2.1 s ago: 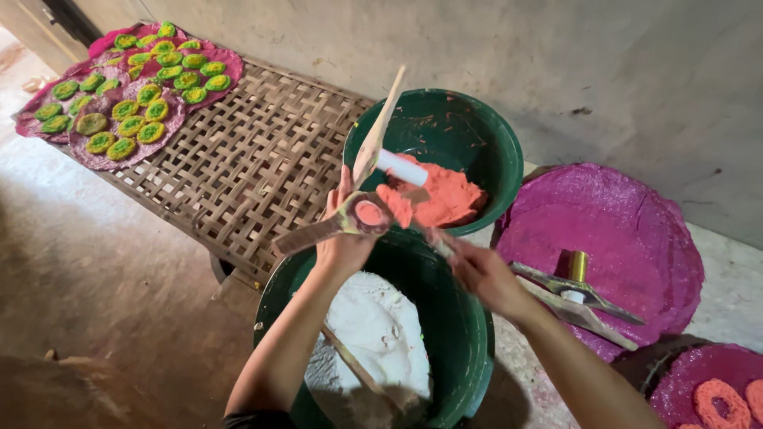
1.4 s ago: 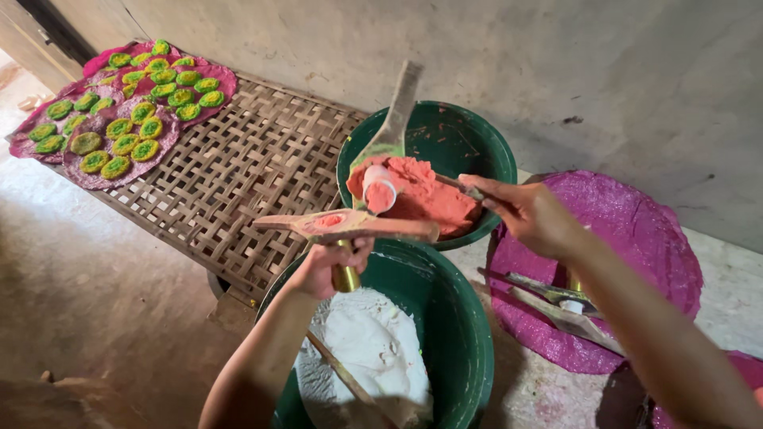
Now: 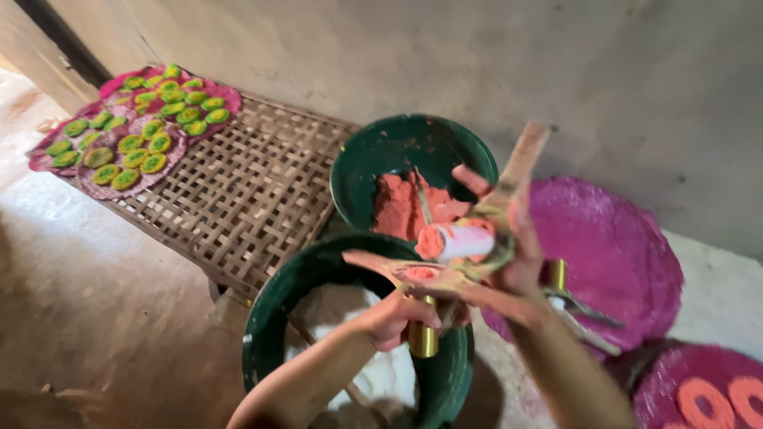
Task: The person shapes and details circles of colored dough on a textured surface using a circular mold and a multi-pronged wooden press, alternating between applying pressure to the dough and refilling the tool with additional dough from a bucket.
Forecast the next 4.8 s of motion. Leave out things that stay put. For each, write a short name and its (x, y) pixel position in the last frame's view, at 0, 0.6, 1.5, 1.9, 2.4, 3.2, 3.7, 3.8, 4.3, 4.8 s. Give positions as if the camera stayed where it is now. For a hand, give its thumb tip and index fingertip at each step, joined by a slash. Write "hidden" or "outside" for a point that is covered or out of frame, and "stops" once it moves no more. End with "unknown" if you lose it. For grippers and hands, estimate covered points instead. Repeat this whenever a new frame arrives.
wooden press half with brass barrel: (423, 284) outside outside outside outside outside outside outside outside outside
wooden press half with white plunger: (491, 232) outside outside outside outside outside outside outside outside outside
left hand: (433, 319)/(451, 296) outside outside outside outside (750, 379)/outside outside outside outside outside
right hand: (524, 216)/(510, 160) outside outside outside outside outside outside outside outside outside

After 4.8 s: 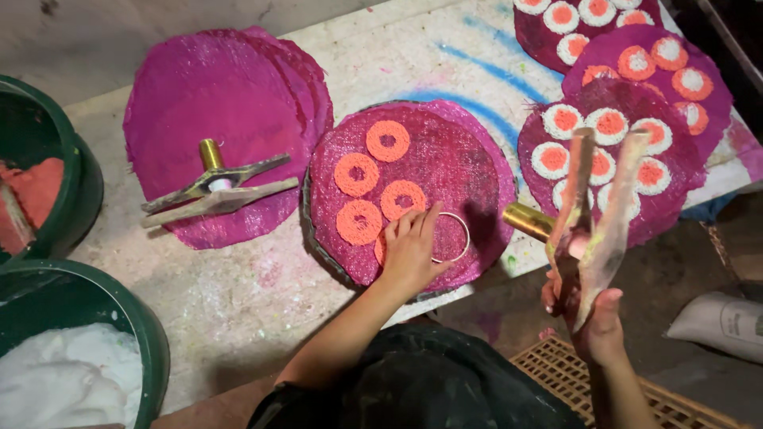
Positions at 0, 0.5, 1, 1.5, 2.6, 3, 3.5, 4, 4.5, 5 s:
wooden press half with brass barrel: (560, 238) (448, 246) (437, 240) (419, 226) (578, 253) (447, 343) (375, 413) (100, 370) outside outside
wooden press half with white plunger: (606, 244) (474, 230) (459, 225) (443, 218) (605, 258) (497, 331) (427, 413) (41, 330) outside outside
wooden dough spatula: (15, 214) (15, 214) (15, 214) (15, 214) (15, 214) (15, 214) (15, 214) (15, 214) (2, 189) (9, 210)
thin ring mold: (445, 237) (435, 242) (435, 242) (435, 242) (458, 200) (457, 198) (457, 198) (457, 198) hidden hidden
left hand: (454, 269)/(436, 204) (363, 164)/(392, 179) (356, 175)/(381, 190) (341, 159)/(364, 178) (467, 229)/(450, 163) (507, 365)/(527, 343) (366, 409)/(371, 395) (90, 402)/(137, 366) outside outside
right hand: (624, 296)/(552, 275) (509, 241)/(516, 281) (488, 231)/(501, 262) (468, 229)/(470, 236) (623, 302)/(573, 298) (530, 388)/(552, 342) outside/(462, 421) (55, 243)/(6, 262) (17, 221)/outside (18, 217)/outside

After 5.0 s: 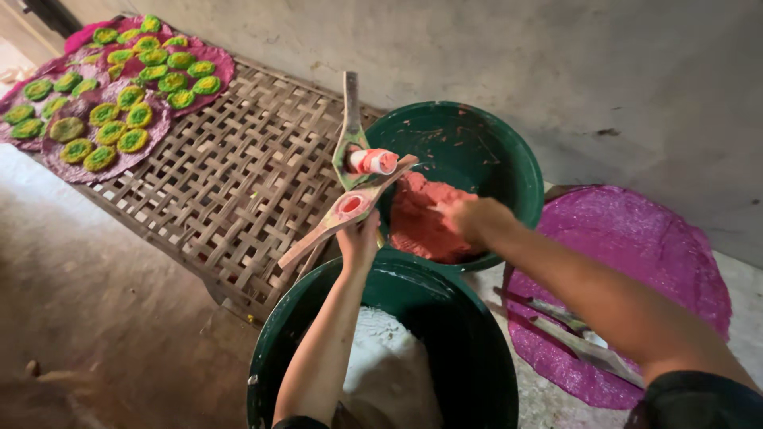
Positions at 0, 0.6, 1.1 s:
wooden press half with brass barrel: (351, 207) (345, 200) (427, 266)
wooden press half with white plunger: (355, 155) (349, 148) (483, 221)
wooden dough spatula: (444, 210) (469, 250) (508, 256)
left hand: (373, 210)/(368, 201) (367, 204)/(359, 192) (454, 280)/(454, 225)
right hand: (462, 232)/(448, 214) (487, 256)/(462, 243) (552, 266)/(535, 255)

